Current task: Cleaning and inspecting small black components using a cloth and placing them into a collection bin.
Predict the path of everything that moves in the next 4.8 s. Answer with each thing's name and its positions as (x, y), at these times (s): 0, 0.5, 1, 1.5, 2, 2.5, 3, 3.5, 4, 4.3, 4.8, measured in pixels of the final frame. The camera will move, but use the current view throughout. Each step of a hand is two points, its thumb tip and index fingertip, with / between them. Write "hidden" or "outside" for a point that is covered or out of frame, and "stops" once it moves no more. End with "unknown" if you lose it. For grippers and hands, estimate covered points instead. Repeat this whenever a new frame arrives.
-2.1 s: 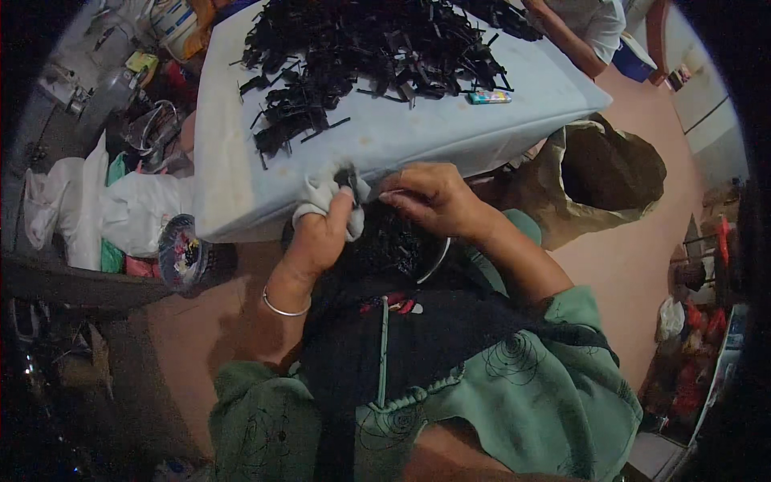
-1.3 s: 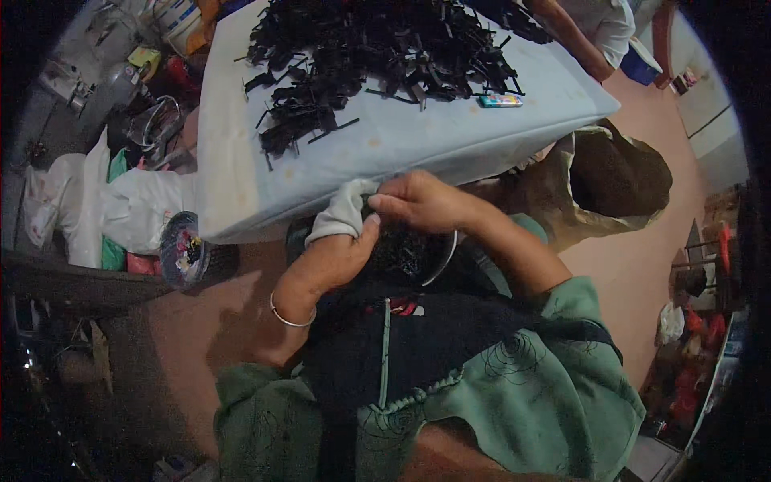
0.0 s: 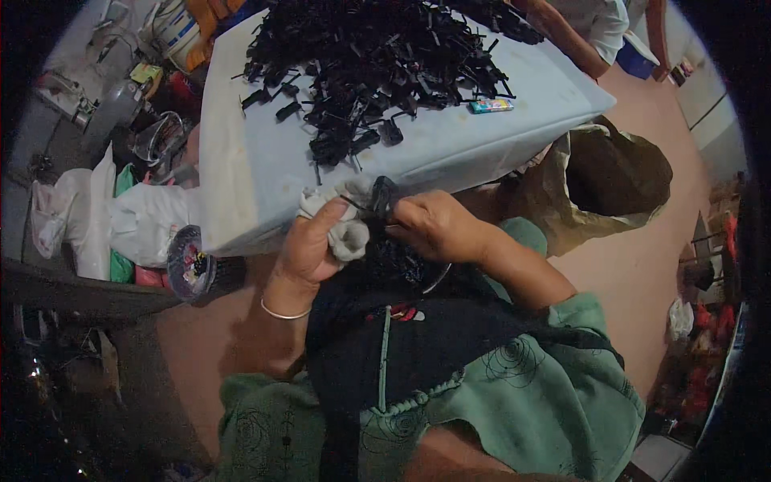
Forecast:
white cloth: (337, 217) (334, 214) (339, 223) (323, 210) (337, 215) (321, 221) (323, 223) (314, 214) (336, 220) (342, 223) (327, 208)
small black plastic component: (382, 196) (370, 205) (370, 208) (349, 197) (362, 208) hidden hidden hidden hidden hidden hidden
small black plastic component: hidden hidden hidden hidden hidden hidden (391, 194) (360, 193) (379, 200) (374, 208) (351, 193)
left hand: (344, 193)/(355, 182) (374, 209)/(375, 196) (373, 223)/(367, 201) (357, 204)/(354, 184) (367, 220)/(371, 200) (358, 219)/(354, 198) (353, 223)/(365, 202) (370, 215)/(373, 198) (380, 219)/(382, 206) (375, 221)/(370, 195) (359, 203)/(359, 187)
right hand: (396, 231)/(405, 219) (372, 218)/(390, 208) (374, 213)/(381, 226) (388, 225)/(393, 217) (377, 218)/(388, 222) (374, 164)/(387, 163) (405, 200)/(404, 199) (395, 228)/(404, 223) (379, 206)/(391, 211) (378, 209)/(391, 226) (395, 221)/(396, 215)

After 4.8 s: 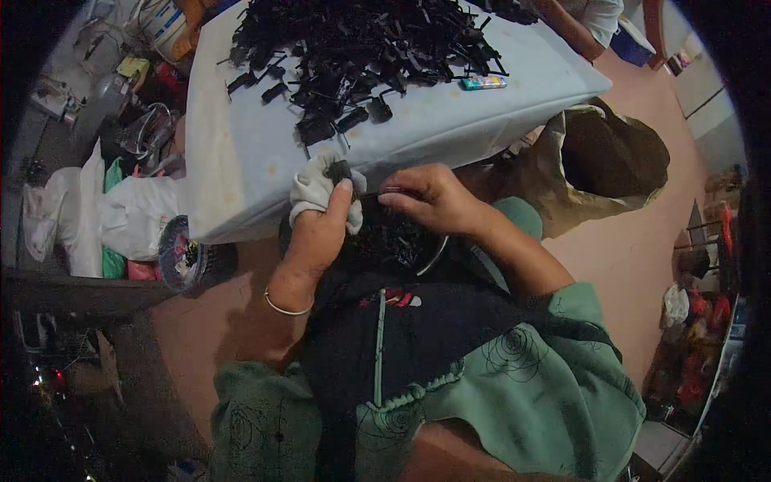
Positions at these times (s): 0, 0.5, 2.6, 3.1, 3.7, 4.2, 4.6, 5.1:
white cloth: (316, 189) (327, 198) (337, 188) (336, 189) (337, 189) (344, 194) (340, 195) (344, 184)
small black plastic component: (340, 172) (354, 186) hidden hidden hidden hidden hidden hidden
small black plastic component: (352, 119) (352, 119) (370, 175) (365, 177) (366, 182) (367, 185) hidden hidden
small black plastic component: (378, 110) (378, 110) (378, 110) (378, 110) (378, 110) (378, 110) (390, 111) (394, 170)
left hand: (348, 182)/(348, 166) (362, 198)/(367, 178) (374, 181)/(369, 160) (370, 187)/(374, 165) (369, 194)/(377, 175) (367, 195)/(367, 172) (374, 195)/(376, 169) (380, 193)/(385, 173)
right hand: (387, 201)/(387, 195) (373, 196)/(382, 200) (375, 173)/(376, 189) (379, 183)/(387, 185) (378, 189)/(390, 199) (366, 190)/(372, 204) (390, 123)/(409, 114) (393, 184)/(399, 168)

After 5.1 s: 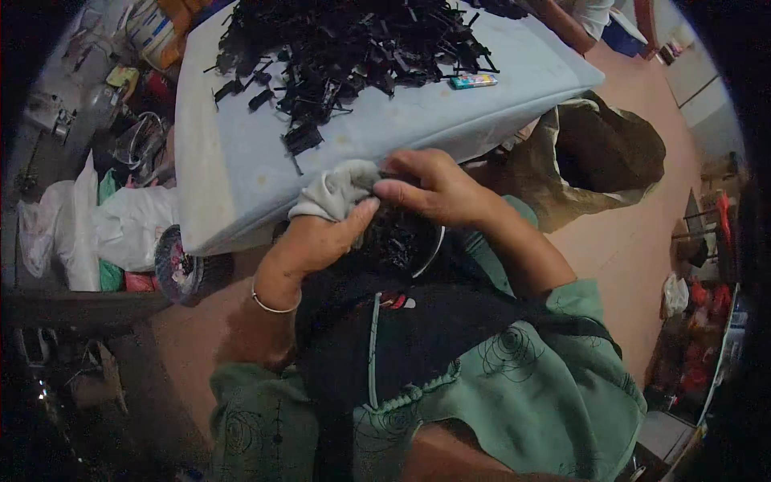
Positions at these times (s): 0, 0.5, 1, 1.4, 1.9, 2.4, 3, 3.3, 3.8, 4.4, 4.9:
white cloth: (333, 193) (319, 198) (309, 191) (321, 198) (323, 200) (301, 210) (316, 219) (299, 198) (311, 207) stops
small black plastic component: (383, 176) (361, 180) (341, 174) (351, 186) (343, 191) hidden hidden hidden hidden hidden hidden
small black plastic component: (301, 139) (301, 139) (301, 139) (301, 139) (301, 139) (299, 138) (332, 181) (333, 177) (342, 189) stops
left hand: (369, 200)/(374, 179) (361, 195)/(360, 174) (351, 184)/(343, 165) (352, 192)/(352, 170) (350, 204)/(348, 179) (335, 207)/(333, 192) (315, 187)/(329, 182) (333, 187)/(335, 175) (344, 199)/(339, 178) stops
right hand: (383, 191)/(388, 174) (366, 187)/(382, 190) (368, 179)/(371, 190) (367, 200)/(370, 197) (351, 193)/(363, 200) (323, 157)/(328, 140) (357, 187)/(341, 168) (351, 213)/(346, 188) (348, 193)/(361, 200) (346, 188)/(351, 203) (352, 190)/(356, 213)

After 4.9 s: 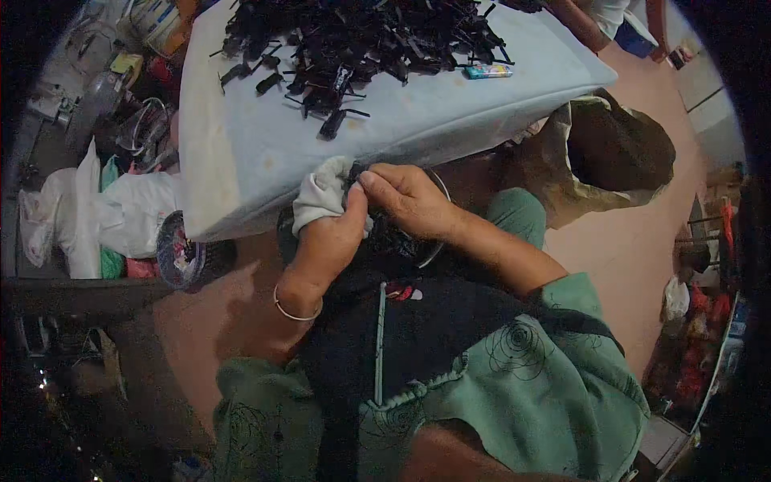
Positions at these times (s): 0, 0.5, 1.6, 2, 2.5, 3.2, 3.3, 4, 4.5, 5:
white cloth: (322, 192) (312, 186) (331, 193) (307, 200) (323, 180) (324, 188) (326, 189) (323, 189) (310, 178) (314, 190)
small black plastic component: (333, 124) (333, 124) (333, 124) (330, 120) (362, 177) (366, 174) (365, 174) (363, 174) (343, 161) (344, 170)
left hand: (360, 185)/(349, 163) (356, 177)/(353, 162) (355, 191)/(359, 171) (347, 201)/(341, 180) (346, 168)/(353, 155) (369, 189)/(365, 163) (367, 188)/(364, 163) (366, 187)/(361, 164) (349, 173)/(347, 151) (344, 178)/(348, 155)
right hand: (363, 176)/(366, 200) (373, 177)/(373, 187) (355, 186)/(365, 204) (336, 147)/(336, 127) (377, 178)/(366, 179) (373, 178)/(387, 183) (371, 182)/(384, 189) (370, 180)/(380, 191) (378, 185)/(380, 175) (387, 191)/(386, 178)

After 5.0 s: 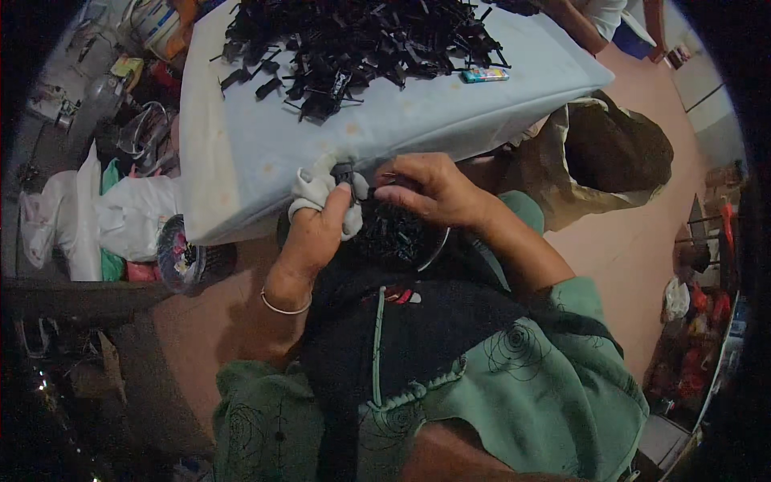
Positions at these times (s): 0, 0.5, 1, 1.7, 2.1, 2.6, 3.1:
white cloth: (313, 194) (322, 191) (322, 192) (310, 172) (322, 181) (323, 183) (321, 193)
small black plastic component: hidden hidden hidden (360, 123) (367, 163) (358, 163) (352, 172)
left hand: (344, 182)/(348, 159) (356, 189)/(361, 166) (352, 193)/(350, 170) (349, 158)/(338, 134) (360, 180)/(361, 158) (361, 180)/(354, 157) (354, 189)/(348, 161)
right hand: (386, 195)/(385, 183) (368, 185)/(375, 186) (356, 182)/(367, 188) (388, 157)/(389, 149) (365, 165)/(377, 161) (361, 167)/(368, 183) (355, 177)/(365, 193)

